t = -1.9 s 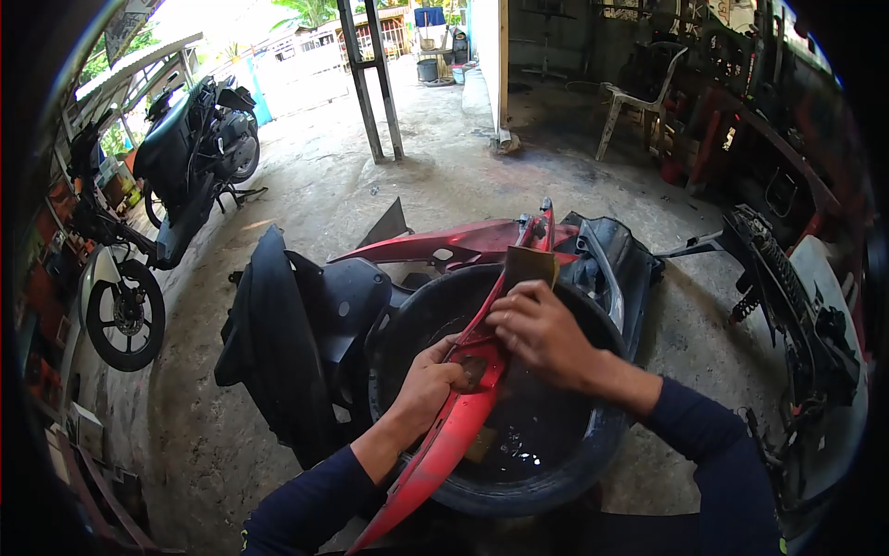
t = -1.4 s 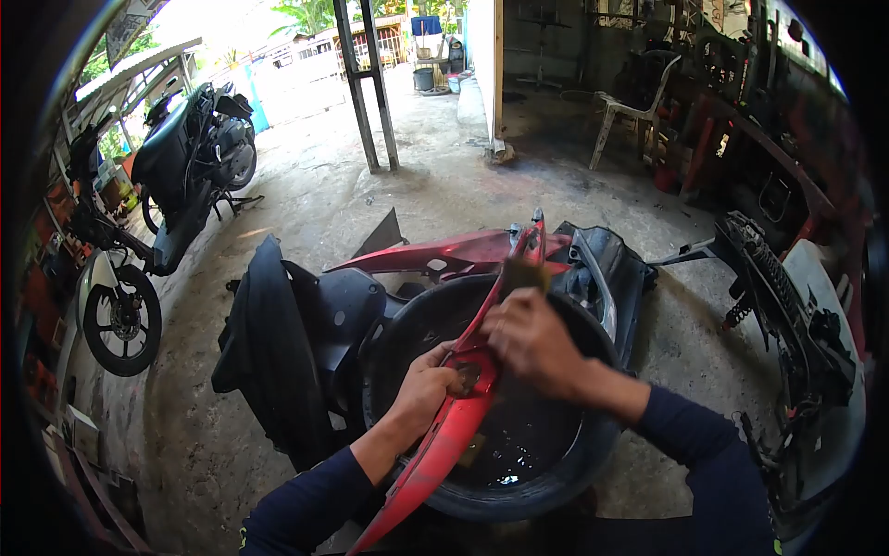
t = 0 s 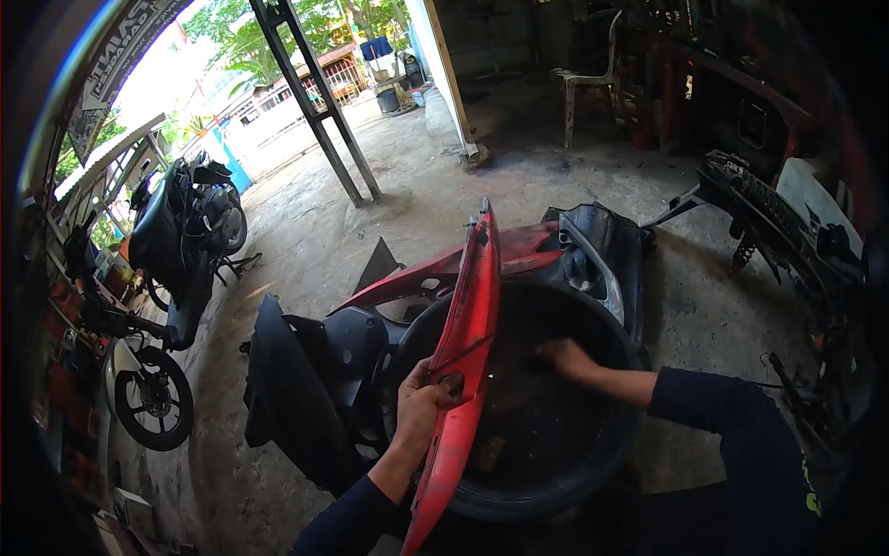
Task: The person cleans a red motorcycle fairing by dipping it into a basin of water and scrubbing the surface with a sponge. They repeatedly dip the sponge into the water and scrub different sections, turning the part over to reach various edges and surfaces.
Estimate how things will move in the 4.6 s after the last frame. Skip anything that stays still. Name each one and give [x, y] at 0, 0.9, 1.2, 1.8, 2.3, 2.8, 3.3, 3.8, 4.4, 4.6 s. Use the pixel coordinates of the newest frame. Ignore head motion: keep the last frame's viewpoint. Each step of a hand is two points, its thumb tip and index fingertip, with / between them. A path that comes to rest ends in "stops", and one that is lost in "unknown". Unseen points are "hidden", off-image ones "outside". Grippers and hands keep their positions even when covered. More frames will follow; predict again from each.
yellow and dark scrubbing sponge: hidden hidden [477, 280] [479, 275] [478, 275] [482, 277] [481, 277] [476, 287] [488, 265] [476, 294]
right hand: [538, 341]/[535, 346] [445, 319]/[442, 313] [478, 344]/[461, 330] [482, 339]/[462, 326] [475, 351]/[453, 336] [476, 352]/[452, 339] [480, 345]/[457, 332] [480, 344]/[457, 332] [476, 340]/[456, 327] [472, 353]/[454, 341]

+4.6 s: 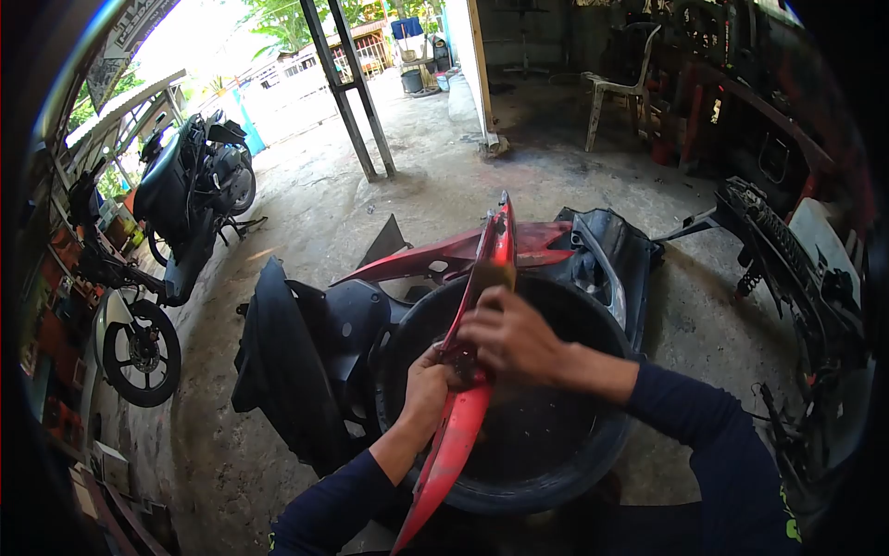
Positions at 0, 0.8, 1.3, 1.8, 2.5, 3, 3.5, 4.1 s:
yellow and dark scrubbing sponge: [492, 281] [503, 274] [496, 287] [497, 287] [513, 260] [525, 244] [517, 258] [513, 266]
right hand: [480, 341]/[464, 326] [492, 339]/[471, 321] [490, 342]/[470, 325] [486, 344]/[467, 327] [492, 326]/[476, 309] [499, 311]/[483, 293] [493, 328]/[476, 311] [494, 332]/[477, 314]

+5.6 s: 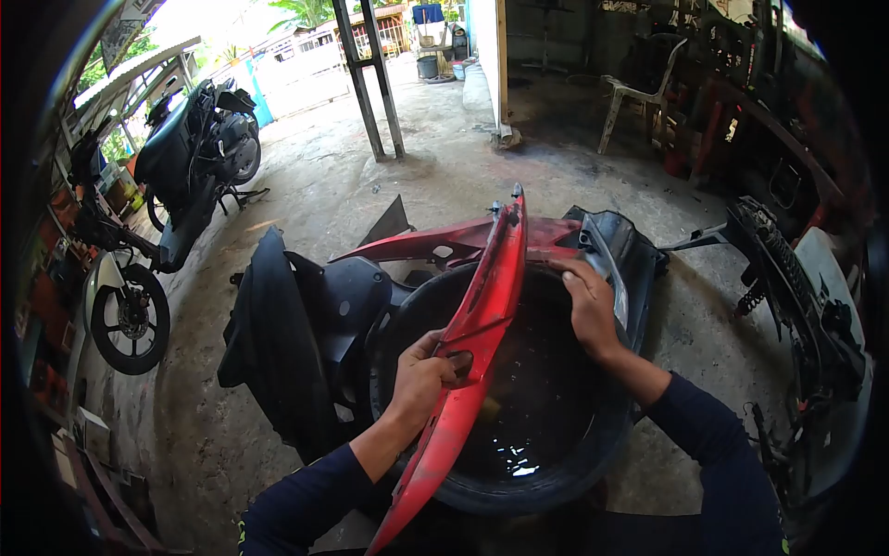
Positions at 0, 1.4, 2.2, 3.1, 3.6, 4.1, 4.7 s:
yellow and dark scrubbing sponge: [556, 265] [538, 384] hidden hidden [478, 397] hidden hidden
left hand: [452, 372]/[461, 330] [429, 370]/[448, 315] [444, 366]/[460, 337] [448, 354]/[462, 335] [455, 358]/[466, 334] stops
right hand: [558, 278]/[544, 268] [538, 386]/[535, 383] [530, 347]/[516, 289] [480, 390]/[460, 340] [465, 388]/[460, 329] [529, 363]/[495, 296] [531, 380]/[503, 315]

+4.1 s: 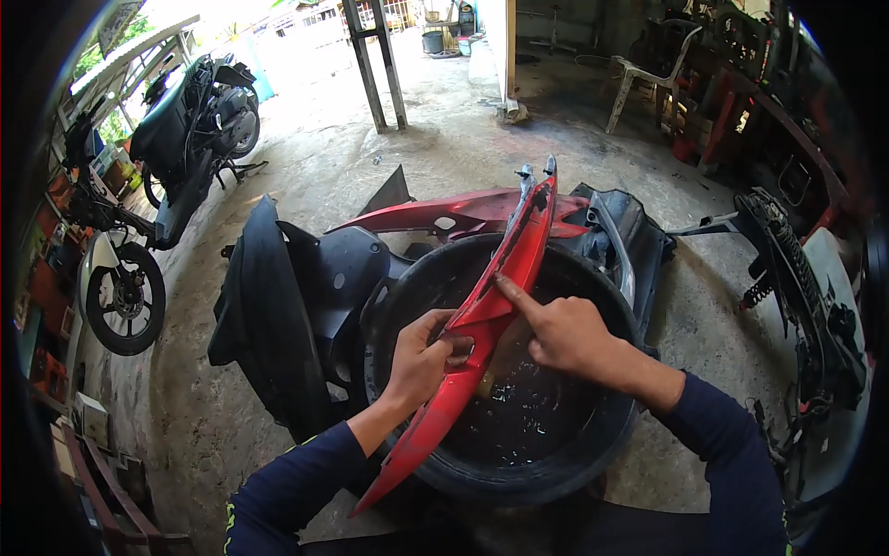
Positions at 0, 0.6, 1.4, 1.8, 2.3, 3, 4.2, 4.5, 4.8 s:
red motorcycle fairing: [469, 345] [474, 344] [490, 334] [495, 326] stops
yellow and dark scrubbing sponge: hidden hidden [596, 277] [575, 274] [582, 271] [592, 268] [580, 271] [575, 273] [565, 283]
left hand: [450, 340]/[467, 311] [453, 339]/[468, 313] [479, 330]/[484, 303] [480, 315]/[488, 287] [482, 322]/[488, 295] stops
right hand: [535, 344]/[501, 270] [538, 363]/[510, 291] [549, 311]/[534, 279] [532, 301]/[521, 266] [532, 308]/[523, 281] [538, 309]/[530, 279] [529, 314]/[520, 283] [527, 312]/[520, 283] [521, 321]/[512, 293]

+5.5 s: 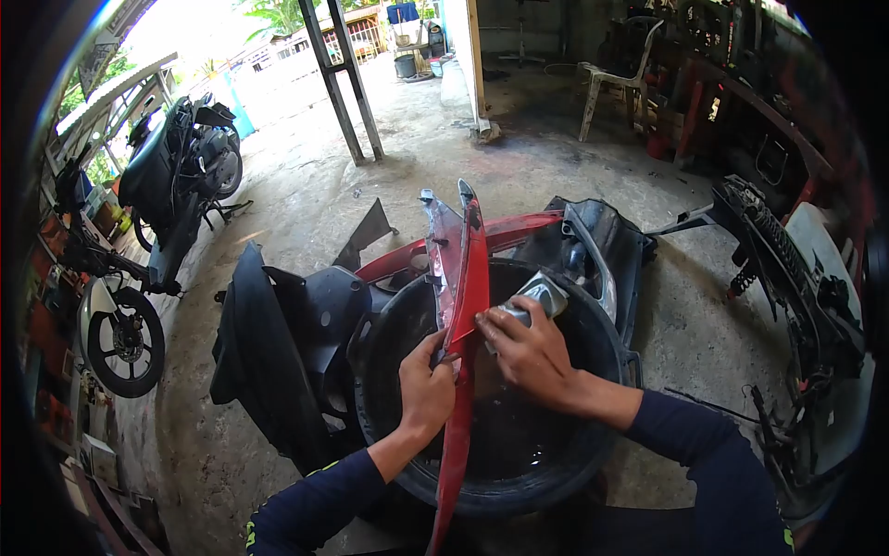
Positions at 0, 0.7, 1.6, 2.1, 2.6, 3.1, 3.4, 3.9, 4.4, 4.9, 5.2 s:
red motorcycle fairing: [463, 357] [454, 368] [449, 361] [458, 359] [456, 359] [448, 393] [442, 393] stops
yellow and dark scrubbing sponge: [538, 299] [545, 261] [508, 267] [521, 273] [525, 273] [516, 276] [524, 256] [530, 208] [547, 199] [540, 214] [543, 209]
left hand: [451, 354]/[453, 329] [435, 372]/[444, 346] [439, 358]/[447, 333] [445, 355]/[459, 327] [443, 356]/[454, 329] [427, 398]/[440, 374] [421, 402]/[434, 376] stops
right hand: [502, 327]/[485, 298] [504, 296]/[491, 272] [472, 324]/[466, 305] [479, 330]/[468, 306] [486, 333]/[471, 309] [501, 324]/[482, 306] [504, 295]/[487, 278] [506, 253]/[494, 236] [511, 245]/[505, 227] [508, 254]/[497, 235] [508, 254]/[500, 234]

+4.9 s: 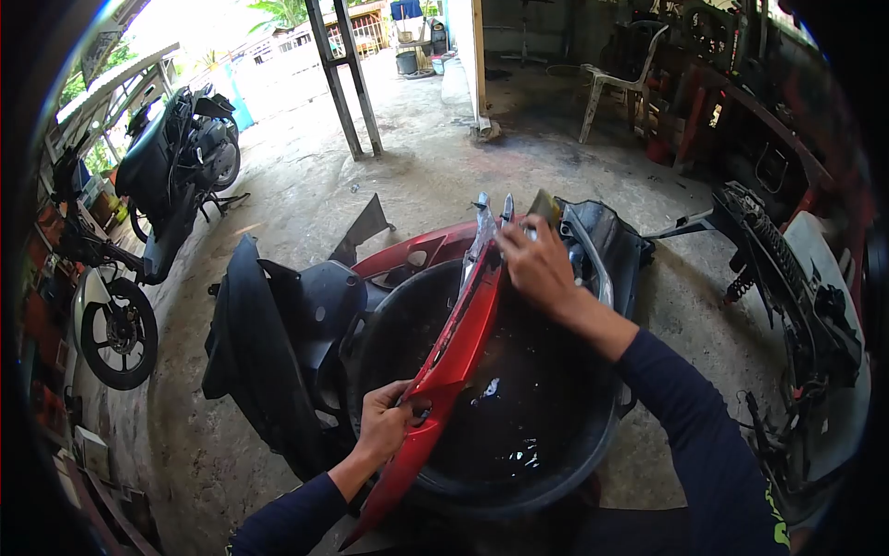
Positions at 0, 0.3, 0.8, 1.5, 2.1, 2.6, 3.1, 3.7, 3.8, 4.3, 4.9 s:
red motorcycle fairing: [436, 393] [436, 393] [433, 393] [436, 376] [439, 378] [440, 382] [434, 371] [437, 373] [437, 375] [445, 385] [449, 389]
yellow and dark scrubbing sponge: [542, 214] [544, 209] [528, 247] [510, 269] [475, 306] [530, 223] [532, 252] [533, 284] [533, 290] [485, 298] [478, 324]
left hand: [410, 406]/[425, 380] [411, 406]/[426, 379] [410, 402]/[425, 376] [419, 384]/[436, 356] [432, 370]/[441, 345] [415, 397]/[431, 359] [395, 394]/[405, 363] [433, 390]/[397, 361] [429, 384]/[401, 361] [447, 417]/[414, 360] [454, 423]/[413, 360]
right hand: [507, 253]/[497, 234] [508, 253]/[500, 233] [502, 279]/[490, 263] [476, 343]/[458, 316] [453, 375]/[440, 345] [501, 276]/[480, 255] [533, 334]/[526, 328] [518, 352]/[503, 343] [500, 338]/[482, 320] [460, 339]/[449, 320] [463, 357]/[446, 330]

